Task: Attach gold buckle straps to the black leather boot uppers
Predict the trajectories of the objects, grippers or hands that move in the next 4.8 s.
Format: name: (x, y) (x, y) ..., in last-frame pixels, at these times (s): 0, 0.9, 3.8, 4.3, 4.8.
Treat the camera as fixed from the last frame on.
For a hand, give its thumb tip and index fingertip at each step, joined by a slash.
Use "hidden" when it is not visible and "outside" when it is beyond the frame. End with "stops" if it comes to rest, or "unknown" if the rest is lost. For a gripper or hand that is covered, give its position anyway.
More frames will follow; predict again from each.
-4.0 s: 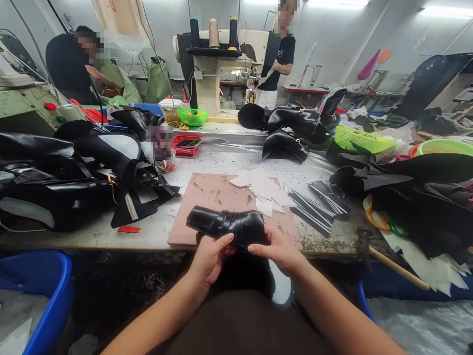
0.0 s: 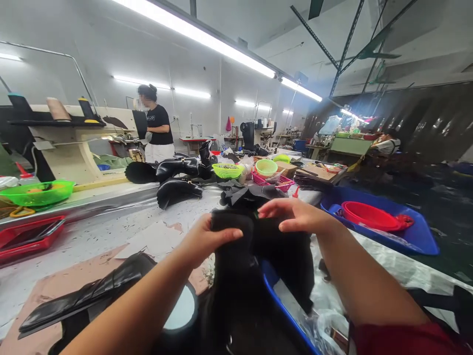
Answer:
black leather boot upper with gold buckle: (92, 296) (92, 296) (103, 336) (81, 354) outside
black fabric piece: (255, 251) (242, 231) hidden hidden hidden
left hand: (243, 233)/(244, 226) (239, 211)/(236, 207) (133, 330)/(140, 308) (106, 337)/(110, 335) (6, 335)/outside
right hand: (279, 231)/(261, 211) (242, 210)/(246, 186) (165, 304)/(163, 303) (122, 325)/(114, 315) (98, 318)/(68, 297)

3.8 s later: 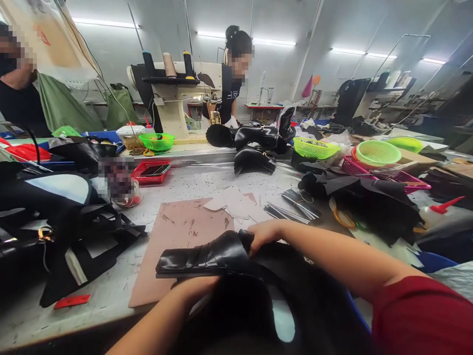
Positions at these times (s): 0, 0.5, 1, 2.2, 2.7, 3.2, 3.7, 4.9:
black leather boot upper with gold buckle: (211, 258) (201, 268) (172, 235) (176, 282) (187, 281) (185, 284) (178, 281) (174, 284)
left hand: (230, 265)/(228, 248) (211, 260)/(212, 259) (186, 245)/(171, 255) (184, 275)/(176, 262) (181, 297)/(167, 276) (183, 295)/(173, 279) (174, 270)/(172, 257) (156, 286)/(170, 273)
right hand: (253, 257)/(248, 253) (227, 260)/(219, 248) (247, 263)/(231, 236) (223, 317)/(226, 326) (221, 292)/(228, 302) (205, 276)/(217, 269) (195, 252)/(212, 252) (200, 249)/(212, 249)

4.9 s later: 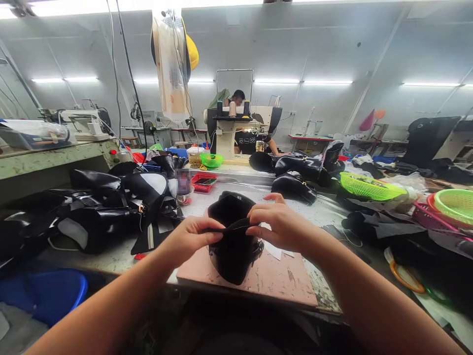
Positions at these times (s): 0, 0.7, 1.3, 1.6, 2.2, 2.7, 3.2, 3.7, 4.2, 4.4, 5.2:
black leather boot upper with gold buckle: (234, 239) (232, 245) (244, 261) (244, 265) (242, 270) (248, 282) (250, 274) (253, 264) (257, 279) (260, 267) (256, 260)
left hand: (223, 237)/(229, 236) (217, 241)/(232, 244) (222, 242)/(234, 250) (222, 247)/(231, 251) (207, 259)/(242, 264) (219, 262)/(236, 270) (243, 248)/(242, 246) (241, 235)/(264, 236) (256, 258)/(264, 257) (255, 246)/(255, 245) (248, 242)/(259, 241)
right hand: (247, 229)/(255, 232) (238, 235)/(251, 237) (251, 240)/(267, 247) (241, 243)/(254, 251) (246, 253)/(258, 249) (262, 249)/(283, 255) (262, 248)/(282, 255) (270, 233)/(288, 248) (275, 249)/(295, 263) (266, 240)/(281, 251) (259, 239)/(256, 240)

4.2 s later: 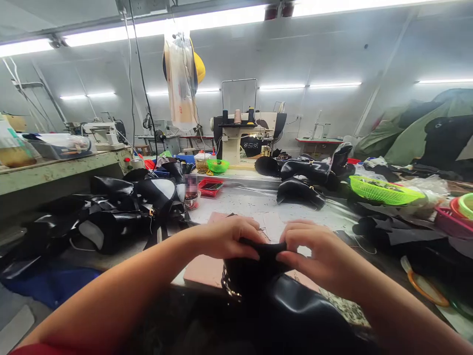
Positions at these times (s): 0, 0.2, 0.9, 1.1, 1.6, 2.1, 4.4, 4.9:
black leather boot upper with gold buckle: (259, 278) (261, 267) (258, 260) (261, 259) (263, 250) (247, 271) (234, 267) (232, 271)
left hand: (258, 258)/(266, 257) (257, 247)/(257, 246) (251, 243)/(261, 243) (259, 241)/(261, 244) (253, 247)/(252, 248) (252, 292)/(254, 303) (209, 278)/(228, 293) unknown
right hand: (277, 250)/(295, 263) (268, 241)/(282, 252) (261, 241)/(258, 242) (261, 241)/(261, 246) (262, 245)/(279, 250) (279, 288)/(274, 298) unknown

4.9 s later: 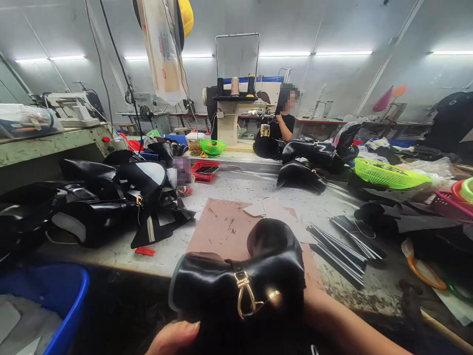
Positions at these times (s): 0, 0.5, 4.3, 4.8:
black leather boot upper with gold buckle: (233, 275) (231, 279) (238, 232) (239, 229)

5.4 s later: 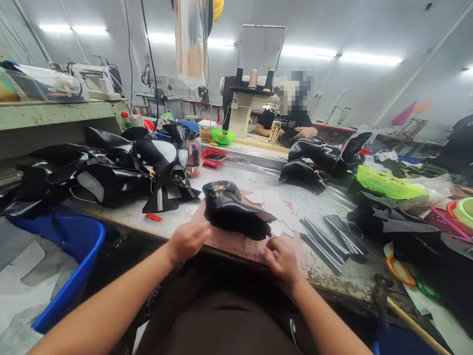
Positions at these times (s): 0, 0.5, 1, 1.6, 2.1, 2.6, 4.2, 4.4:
black leather boot upper with gold buckle: (233, 209) (239, 199) (249, 197) (255, 200) stops
left hand: (207, 231)/(210, 228) (232, 177)/(234, 179) (236, 209)/(242, 205) (248, 225)/(240, 225) (243, 221)/(239, 221) (247, 234)/(248, 234) (256, 240)/(253, 217) (254, 236)/(254, 213)
right hand: (262, 248)/(261, 249) (241, 213)/(238, 203) (250, 229)/(248, 217) (253, 229)/(256, 227) (254, 227)/(260, 229) (255, 230)/(259, 231) (255, 201)/(252, 200) (259, 201)/(255, 197)

